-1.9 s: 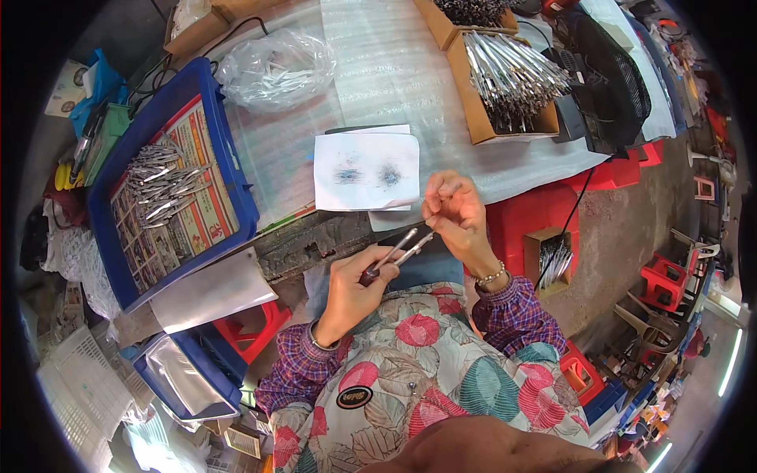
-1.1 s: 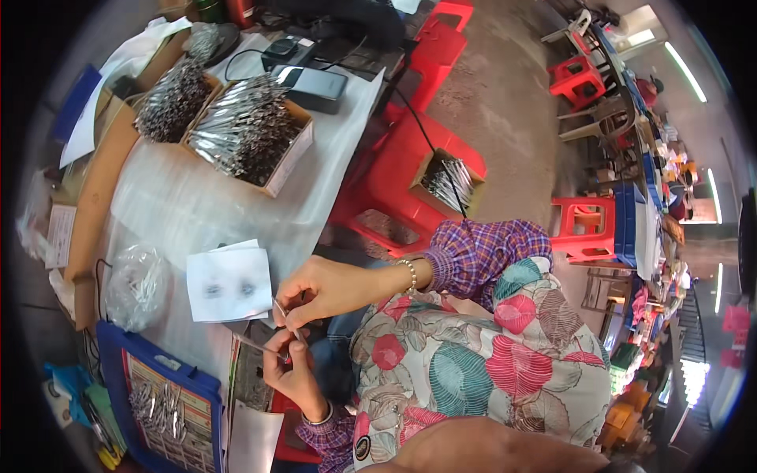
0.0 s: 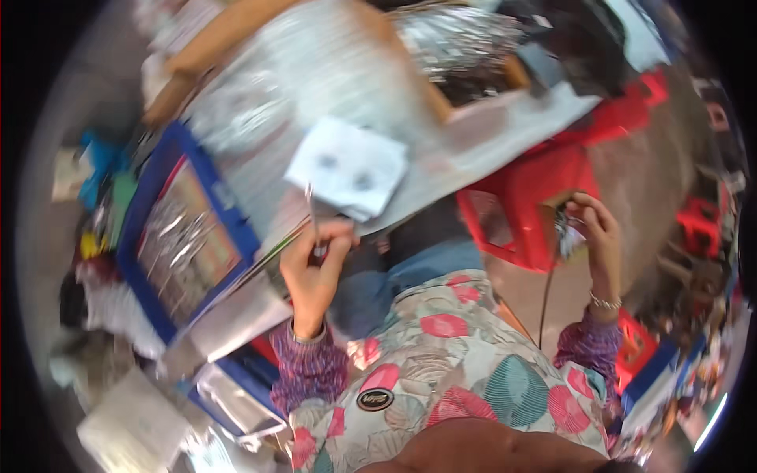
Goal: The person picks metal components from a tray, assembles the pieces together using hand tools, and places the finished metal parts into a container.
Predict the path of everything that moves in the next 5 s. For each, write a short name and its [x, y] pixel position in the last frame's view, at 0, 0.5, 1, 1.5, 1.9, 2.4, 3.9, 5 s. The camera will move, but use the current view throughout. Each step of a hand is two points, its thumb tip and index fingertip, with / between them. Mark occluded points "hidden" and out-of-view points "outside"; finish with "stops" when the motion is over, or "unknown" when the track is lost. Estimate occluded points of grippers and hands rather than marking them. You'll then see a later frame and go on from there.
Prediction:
red-handled screwdriver: [316, 225] [380, 136] [318, 150] [194, 235] [196, 216] [266, 282] [304, 229] [346, 258]
silver metal compass part: hidden hidden hidden hidden hidden hidden [367, 230] [370, 247]
left hand: [340, 238]/[343, 230] [369, 153]/[378, 133] [310, 185]/[307, 163] [199, 242]/[190, 216] [197, 236]/[191, 223] [242, 263]/[245, 246] [314, 246]/[321, 230] [358, 270]/[363, 258]
right hand: [583, 209]/[571, 200] [307, 466]/outside [309, 444]/[288, 445] [366, 313]/[342, 326] [359, 312]/[342, 316] [331, 268]/[310, 267] [367, 240]/[353, 230] [367, 251]/[360, 253]

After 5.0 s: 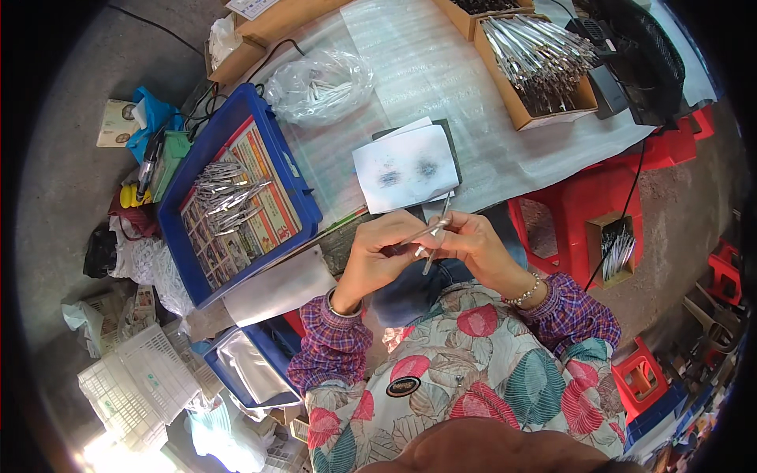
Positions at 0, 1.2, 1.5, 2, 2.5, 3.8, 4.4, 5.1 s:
red-handled screwdriver: [414, 238] [452, 250] [418, 225] [392, 212] [382, 201] [314, 186] [348, 188] [361, 197]
silver metal compass part: [439, 232] [459, 203] [445, 214] [416, 209] [436, 168] [448, 175] [619, 263] hidden
left hand: [423, 251]/[432, 240] [431, 247]/[437, 225] [412, 229]/[413, 220] [394, 218]/[393, 207] [397, 197]/[399, 189] [343, 193]/[343, 164] [377, 202]/[376, 180] unknown
right hand: [435, 235]/[427, 236] [451, 218]/[445, 209] [445, 226]/[435, 218] [434, 213]/[429, 199] [435, 180]/[428, 168] [480, 183]/[484, 174] [621, 262]/[626, 259] [628, 241]/[624, 234]

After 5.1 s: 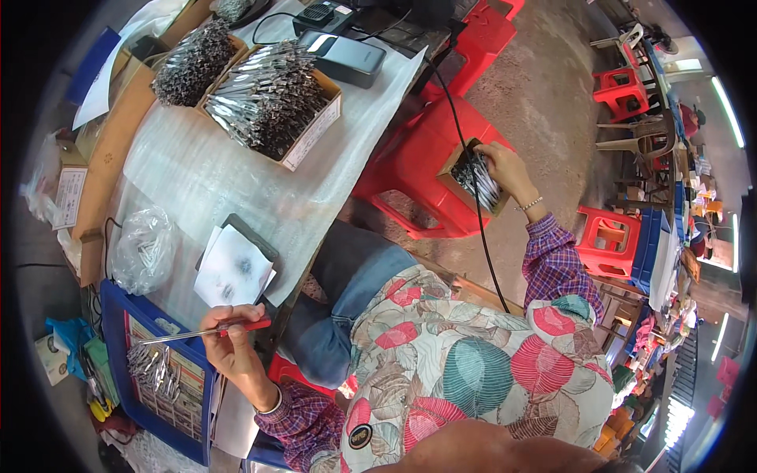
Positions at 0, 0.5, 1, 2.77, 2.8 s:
red-handled screwdriver: [208, 335] [217, 335] [209, 402] [255, 342] [255, 342]
right hand: [487, 158]/[479, 155] [442, 166]/[424, 170] outside [267, 296]/[263, 315] [268, 294]/[264, 312]

